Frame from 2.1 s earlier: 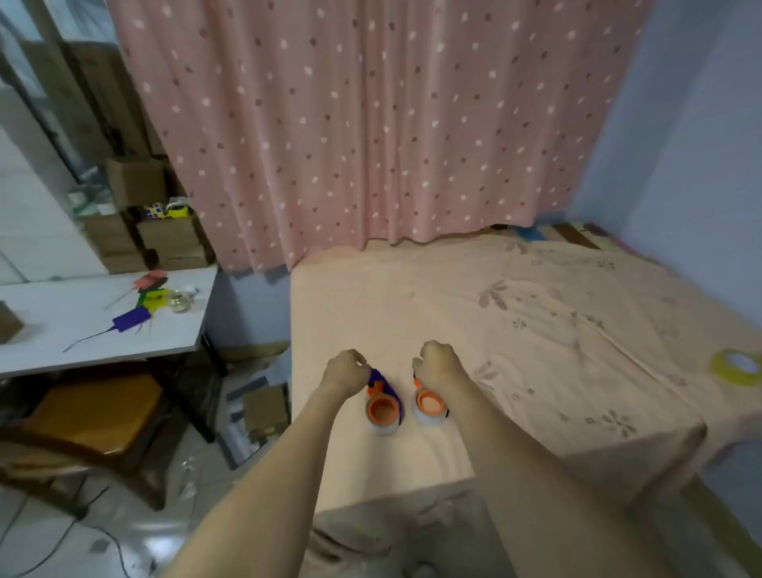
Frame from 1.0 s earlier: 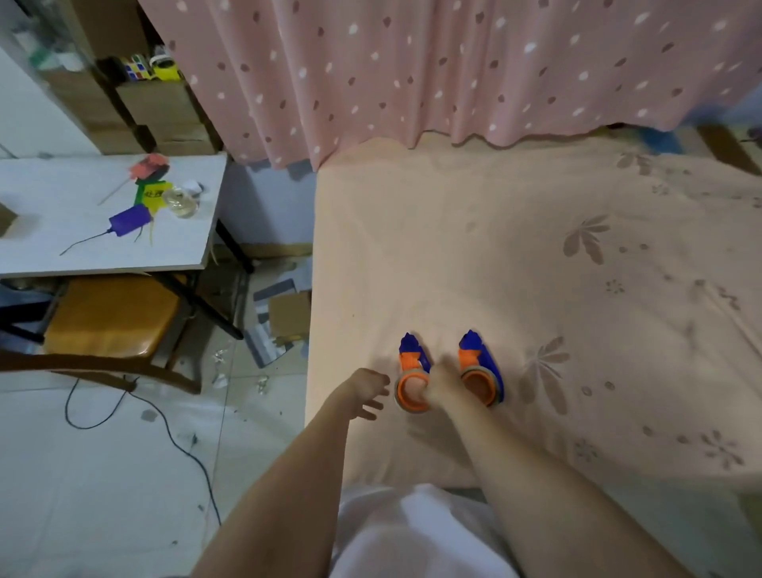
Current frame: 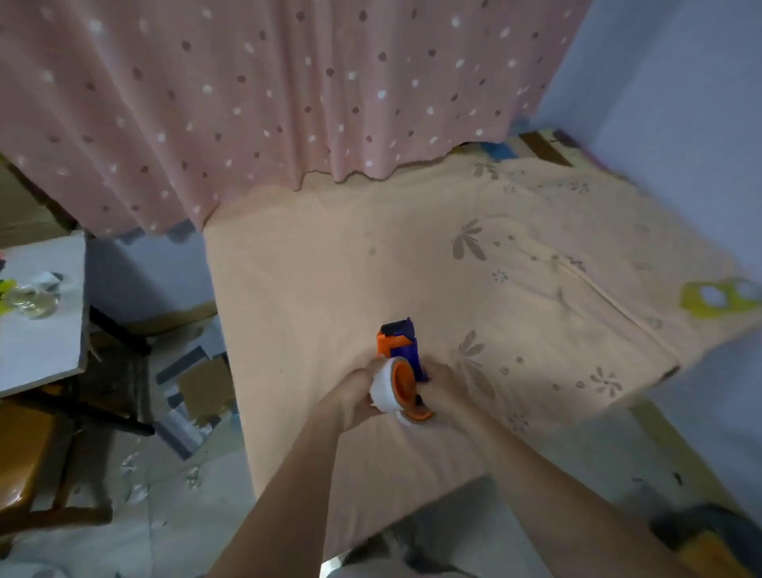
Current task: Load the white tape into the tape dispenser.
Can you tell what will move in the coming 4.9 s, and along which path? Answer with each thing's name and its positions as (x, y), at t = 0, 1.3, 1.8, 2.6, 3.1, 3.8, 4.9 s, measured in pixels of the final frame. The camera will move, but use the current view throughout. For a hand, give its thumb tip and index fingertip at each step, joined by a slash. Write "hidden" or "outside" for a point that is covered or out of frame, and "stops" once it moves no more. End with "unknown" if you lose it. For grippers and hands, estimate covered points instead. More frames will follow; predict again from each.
blue and orange tape dispenser: (399, 356) outside outside outside (749, 207) (717, 203) (676, 221)
white tape roll: (391, 385) (758, 365) (757, 288) outside outside (748, 210) (715, 238)
left hand: (391, 361)/(397, 373) outside/(736, 343) (746, 265)/(744, 276) outside (741, 213)/(730, 221) (715, 200)/(702, 209) (680, 218)/(660, 226)
right hand: (411, 385)/(408, 381) outside outside outside outside/(738, 211) (750, 205)/(717, 202) (711, 248)/(702, 233)

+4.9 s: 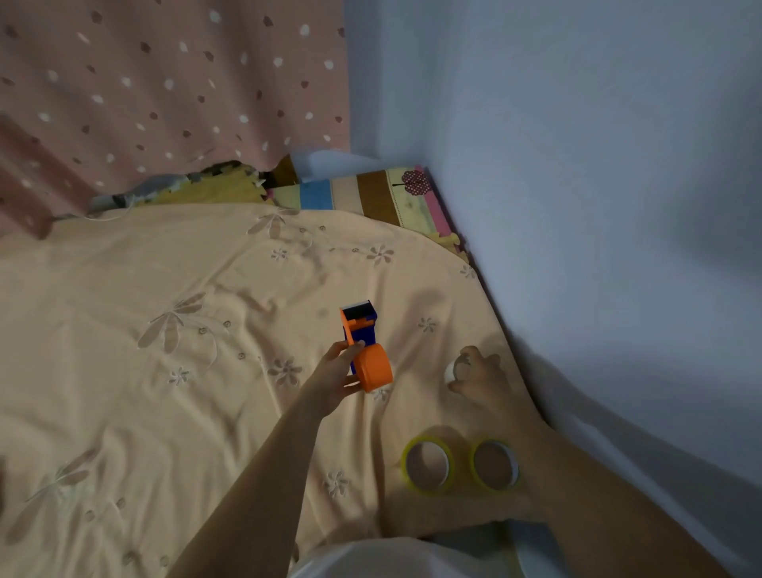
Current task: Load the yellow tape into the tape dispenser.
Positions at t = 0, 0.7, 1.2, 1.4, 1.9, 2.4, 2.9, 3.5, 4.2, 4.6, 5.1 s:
blue and orange tape dispenser: (366, 347) (337, 359) (329, 375) (326, 383) (300, 373) (309, 341) (319, 325) (343, 311) (249, 333) (140, 402) outside
white tape roll: (456, 373) (403, 394) (412, 393) stops
yellow tape roll: (427, 464) (427, 464) (423, 468) (423, 468) (385, 398) (346, 364) (329, 358) (340, 339) (250, 355) (146, 429) (0, 559)
left hand: (363, 344)/(361, 346) (336, 356)/(334, 357) (329, 371)/(329, 371) (327, 379)/(326, 378) (296, 365)/(306, 360) (298, 332)/(313, 322) (346, 374)/(343, 330) (343, 359)/(349, 326) (248, 352)/(257, 344) (121, 421)/(144, 431) outside/(6, 552)
right hand: (448, 387)/(460, 357) (391, 414)/(407, 372) (401, 469)/(424, 412) (412, 501)/(413, 434) (377, 409)/(393, 371) (345, 382)/(351, 325) (326, 365)/(338, 313) (354, 338)/(360, 338) (273, 347)/(286, 352) (168, 408)/(188, 408) (31, 533)/(59, 515)

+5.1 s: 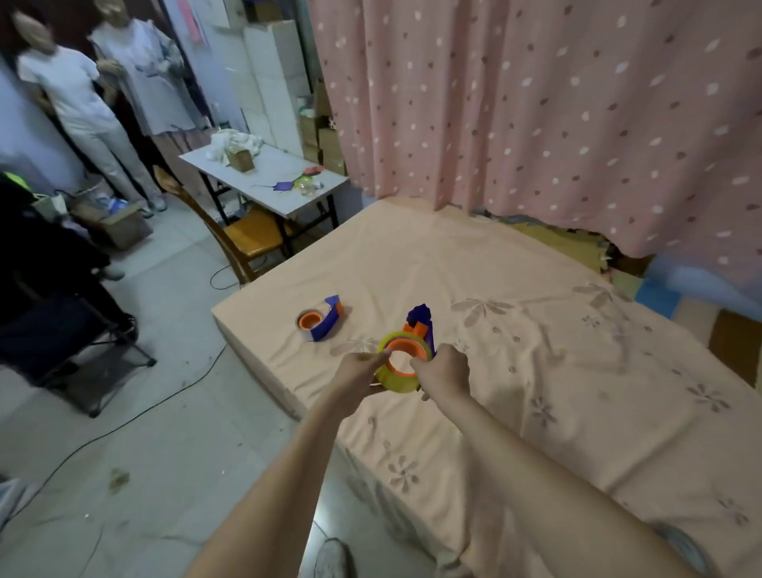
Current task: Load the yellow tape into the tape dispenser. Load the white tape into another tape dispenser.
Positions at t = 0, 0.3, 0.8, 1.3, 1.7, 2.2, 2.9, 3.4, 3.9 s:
blue and orange tape dispenser: (414, 341) (331, 320) (259, 287) (254, 255) (255, 251) (261, 269) stops
blue and orange tape dispenser: (321, 318) (321, 318) (321, 318) (321, 318) (321, 318) (321, 318) (321, 318) (323, 318) (325, 291)
white tape roll: (311, 322) (311, 322) (311, 322) (311, 322) (311, 322) (311, 322) (311, 322) (309, 322) (307, 293)
yellow tape roll: (402, 361) (320, 338) (248, 301) (245, 265) (246, 260) (251, 276) stops
left hand: (391, 349)/(392, 359) (314, 326)/(321, 336) (247, 298)/(249, 310) (242, 265)/(244, 274) (244, 264)/(245, 275) (245, 285)/(244, 285) (250, 292)/(251, 289) (278, 280)/(279, 284) (308, 271)/(312, 286)
right hand: (415, 362)/(425, 366) (336, 338)/(347, 342) (270, 303)/(282, 303) (263, 268)/(265, 272) (261, 269)/(264, 270) (265, 287)/(274, 291) (272, 293)/(273, 296) (313, 318)/(326, 321) (308, 299)/(308, 298)

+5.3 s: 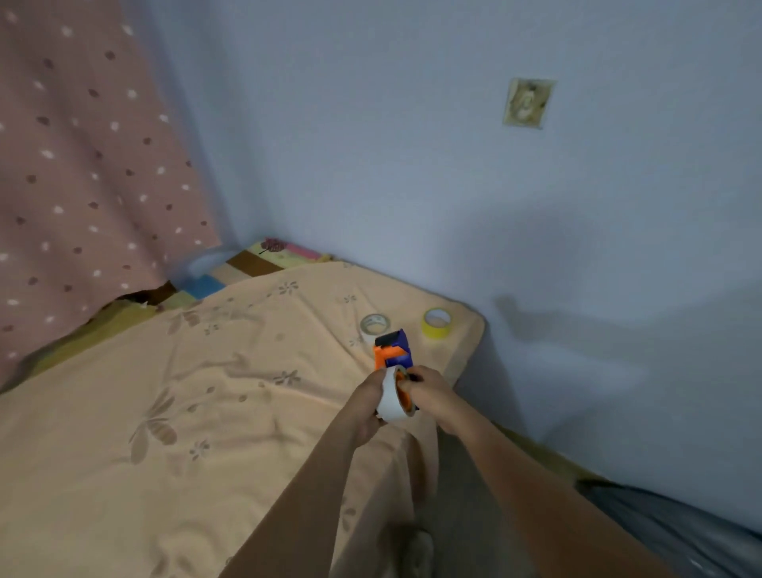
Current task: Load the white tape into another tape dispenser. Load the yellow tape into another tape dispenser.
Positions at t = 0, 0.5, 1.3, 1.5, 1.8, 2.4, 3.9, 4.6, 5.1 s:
blue and orange tape dispenser: (395, 366) (408, 295) (397, 256) (385, 255) (372, 258) (364, 270) (357, 296) (359, 296) (355, 261)
white tape roll: (394, 394) (406, 313) (403, 265) (395, 262) (383, 263) (382, 265) (403, 291) stops
yellow tape roll: (437, 322) (437, 322) (437, 322) (437, 322) (437, 322) (437, 322) (436, 321) (415, 301) (376, 256)
left hand: (392, 369)/(403, 376) (409, 296)/(411, 300) (399, 252)/(403, 260) (378, 248)/(391, 255) (367, 256)/(373, 264) (362, 267)/(368, 276) (350, 286)/(352, 295) (352, 287)/(354, 294) (349, 256)/(351, 261)
right hand: (398, 375)/(400, 376) (409, 298)/(410, 302) (390, 246)/(391, 257) (383, 261)/(381, 262) (382, 266)/(372, 256) (383, 272)/(369, 261) (422, 314)/(422, 297) (417, 306)/(407, 288) (385, 258)/(367, 241)

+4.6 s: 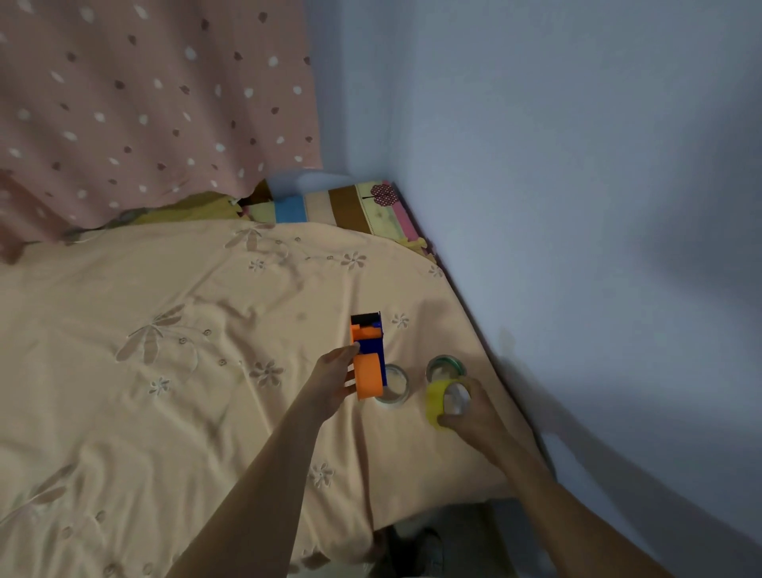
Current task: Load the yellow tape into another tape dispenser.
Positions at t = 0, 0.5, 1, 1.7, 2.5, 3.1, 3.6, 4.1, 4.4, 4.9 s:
blue and orange tape dispenser: (368, 355) (378, 316) (385, 301) (349, 283) (171, 390) outside outside outside outside outside
yellow tape roll: (448, 403) (397, 337) (379, 336) (342, 313) (168, 425) outside outside outside outside outside
left hand: (358, 345)/(363, 348) (362, 311)/(375, 311) (350, 301)/(381, 307) (352, 312)/(354, 294) (166, 415)/(172, 415) outside outside outside outside outside
right hand: (437, 421)/(449, 381) (401, 354)/(403, 303) (379, 360)/(382, 302) (354, 309)/(362, 312) (194, 407)/(205, 407) outside outside outside outside outside

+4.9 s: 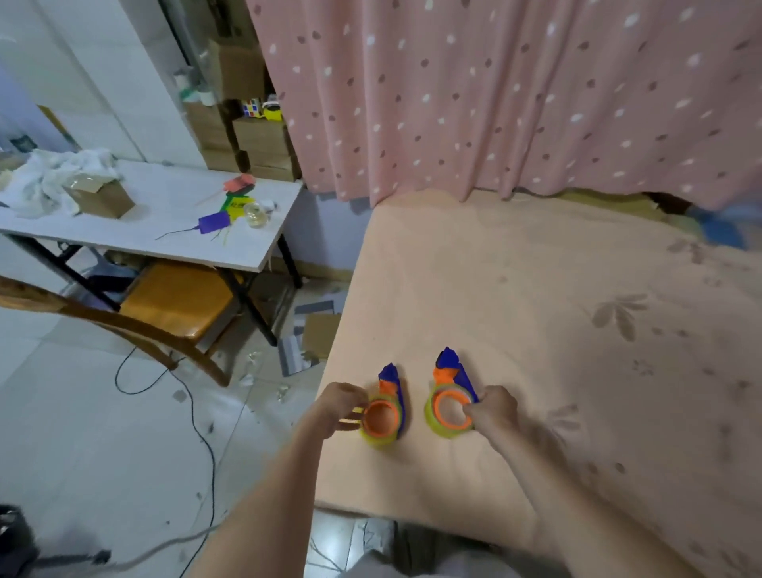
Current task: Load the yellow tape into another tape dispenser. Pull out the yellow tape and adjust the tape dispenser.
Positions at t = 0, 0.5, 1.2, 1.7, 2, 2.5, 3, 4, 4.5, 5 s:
blue and orange tape dispenser: (386, 403) (386, 403) (386, 401) (398, 357) (429, 326) (442, 303) (450, 297) (450, 298) (447, 288) (456, 292)
blue and orange tape dispenser: (452, 391) (457, 412) (459, 420) stops
yellow tape roll: (381, 421) (381, 421) (380, 419) (393, 380) (426, 351) (440, 330) (448, 325) (447, 324) (448, 311) (452, 321)
yellow tape roll: (449, 411) (455, 431) (455, 438) stops
left hand: (366, 400)/(370, 399) (362, 412)/(358, 407) (339, 414)/(341, 418) (400, 372)/(399, 355) (436, 350)/(436, 329) (461, 328)/(455, 299) (470, 314)/(460, 292) (463, 319)/(451, 298) (461, 294)/(447, 289) (467, 311)/(453, 289)
right hand: (467, 412)/(471, 408) (474, 434)/(479, 430) (397, 419)/(407, 411) (401, 382)/(391, 375) (432, 349)/(424, 345) (439, 307)/(444, 299) (445, 296)/(452, 300) (463, 272)/(470, 278) (458, 262)/(463, 267) (492, 240)/(493, 246)

